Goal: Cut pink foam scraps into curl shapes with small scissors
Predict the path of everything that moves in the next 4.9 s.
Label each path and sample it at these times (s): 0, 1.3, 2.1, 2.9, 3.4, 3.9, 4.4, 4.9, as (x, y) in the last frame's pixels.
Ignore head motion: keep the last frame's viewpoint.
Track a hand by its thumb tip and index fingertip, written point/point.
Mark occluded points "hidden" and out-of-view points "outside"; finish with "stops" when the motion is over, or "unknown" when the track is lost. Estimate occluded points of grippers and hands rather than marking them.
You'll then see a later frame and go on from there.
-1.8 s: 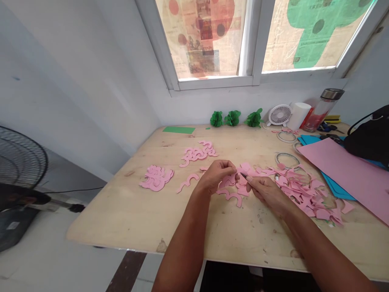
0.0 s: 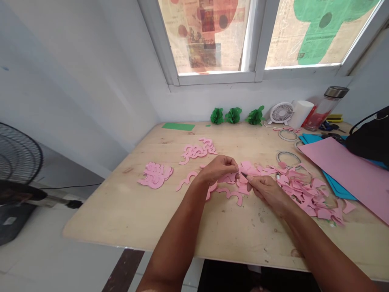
small dark scissors: (246, 176) (243, 181) (242, 181) (241, 183) (241, 185) (242, 187) stops
pink foam piece with curved cutout: (230, 177) (226, 181) (226, 181) (225, 182) (224, 185) stops
left hand: (238, 172)/(238, 174) (236, 176)/(236, 179) (236, 177)/(236, 180) (235, 180)/(233, 181) (235, 183)/(232, 183) stops
right hand: (247, 176)/(248, 191) (244, 183)/(249, 197) (244, 181)/(247, 197) (243, 184)/(247, 199) (242, 187)/(248, 201) (243, 191)/(249, 203) (244, 189)/(248, 204) (244, 189)/(245, 205)

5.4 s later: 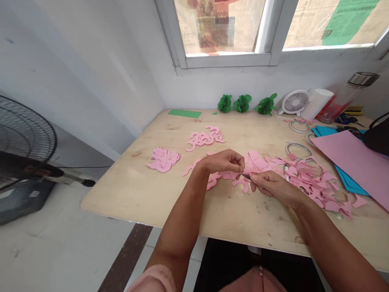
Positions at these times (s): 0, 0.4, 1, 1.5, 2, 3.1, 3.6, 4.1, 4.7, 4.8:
small dark scissors: (249, 177) (249, 176) (249, 177) (249, 177) (249, 177) (248, 177) (248, 177) (249, 175) (268, 160) (269, 161)
pink foam piece with curved cutout: (232, 174) (233, 173) (233, 173) (234, 173) (233, 174) (233, 175) (234, 175) (235, 172) (252, 166) (253, 166)
left hand: (243, 173)/(242, 174) (245, 171)/(243, 174) (245, 172)/(243, 176) (246, 172)/(244, 176) (246, 172)/(243, 177) (245, 173)/(242, 178) (245, 174)/(243, 178) (246, 170)/(243, 174) (254, 155)/(250, 162) (255, 156)/(251, 163)
right hand: (251, 177)/(253, 193) (252, 176)/(253, 192) (251, 177)/(253, 192) (251, 176)/(254, 192) (250, 177)/(253, 192) (250, 178)/(253, 193) (249, 181)/(254, 193) (250, 178)/(256, 191) (259, 163)/(260, 168) (259, 163)/(264, 170)

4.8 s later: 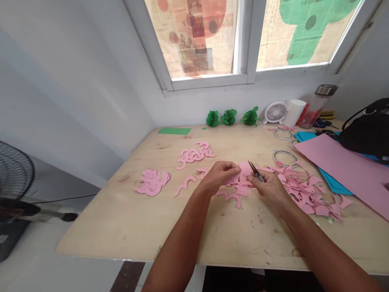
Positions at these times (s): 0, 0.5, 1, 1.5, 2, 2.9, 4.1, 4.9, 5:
small dark scissors: (256, 172) (268, 164) (250, 171) (248, 172) (248, 172) (257, 169) (274, 167) (267, 173) (267, 173)
pink foam piece with curved cutout: (241, 179) (249, 174) (246, 173) (246, 173) (245, 173) (249, 173) (254, 177) (254, 182) (255, 183)
left hand: (241, 170)/(239, 176) (242, 168)/(240, 172) (245, 168)/(240, 169) (244, 166)/(239, 169) (244, 167)/(239, 169) (246, 167)/(241, 169) (248, 169)/(243, 170) (205, 194)/(206, 188) (224, 204)/(227, 199)
right hand: (246, 176)/(253, 182) (268, 164)/(260, 165) (252, 171)/(251, 184) (251, 173)/(247, 185) (250, 173)/(247, 184) (257, 166)/(253, 176) (263, 165)/(267, 172) (257, 172)/(257, 174) (257, 172)/(257, 174)

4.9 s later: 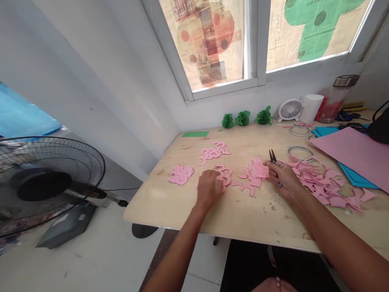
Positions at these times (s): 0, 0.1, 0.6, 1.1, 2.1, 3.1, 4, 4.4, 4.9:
small dark scissors: (275, 164) (275, 163) (274, 163) (282, 161) (286, 159) (295, 156) (294, 157) (292, 153) (287, 152)
pink foam piece with curved cutout: (260, 169) (260, 169) (261, 171) (270, 170) (270, 170) (270, 170) hidden hidden hidden
wavy pink foam curl: (245, 187) (245, 187) (241, 192) (227, 171) (222, 168) (225, 172) (225, 172) (225, 172) hidden
rectangular pink foam piece: hidden hidden hidden hidden hidden (262, 168) (263, 167) (261, 155) (261, 158)
left hand: (220, 182)/(222, 177) (237, 191)/(239, 187) (235, 195)/(238, 196) (235, 184)/(238, 182) (238, 180)/(240, 182) (260, 168)/(260, 163) (254, 164)/(255, 164) (252, 157)/(252, 158) (248, 154)/(245, 156)
right hand: (265, 163)/(266, 165) (265, 163)/(265, 165) (266, 164)/(267, 167) (275, 158)/(272, 161) (278, 156)/(275, 158) (288, 152)/(285, 154) (285, 155)/(285, 156) (283, 153)/(283, 155) (278, 152)/(278, 155)

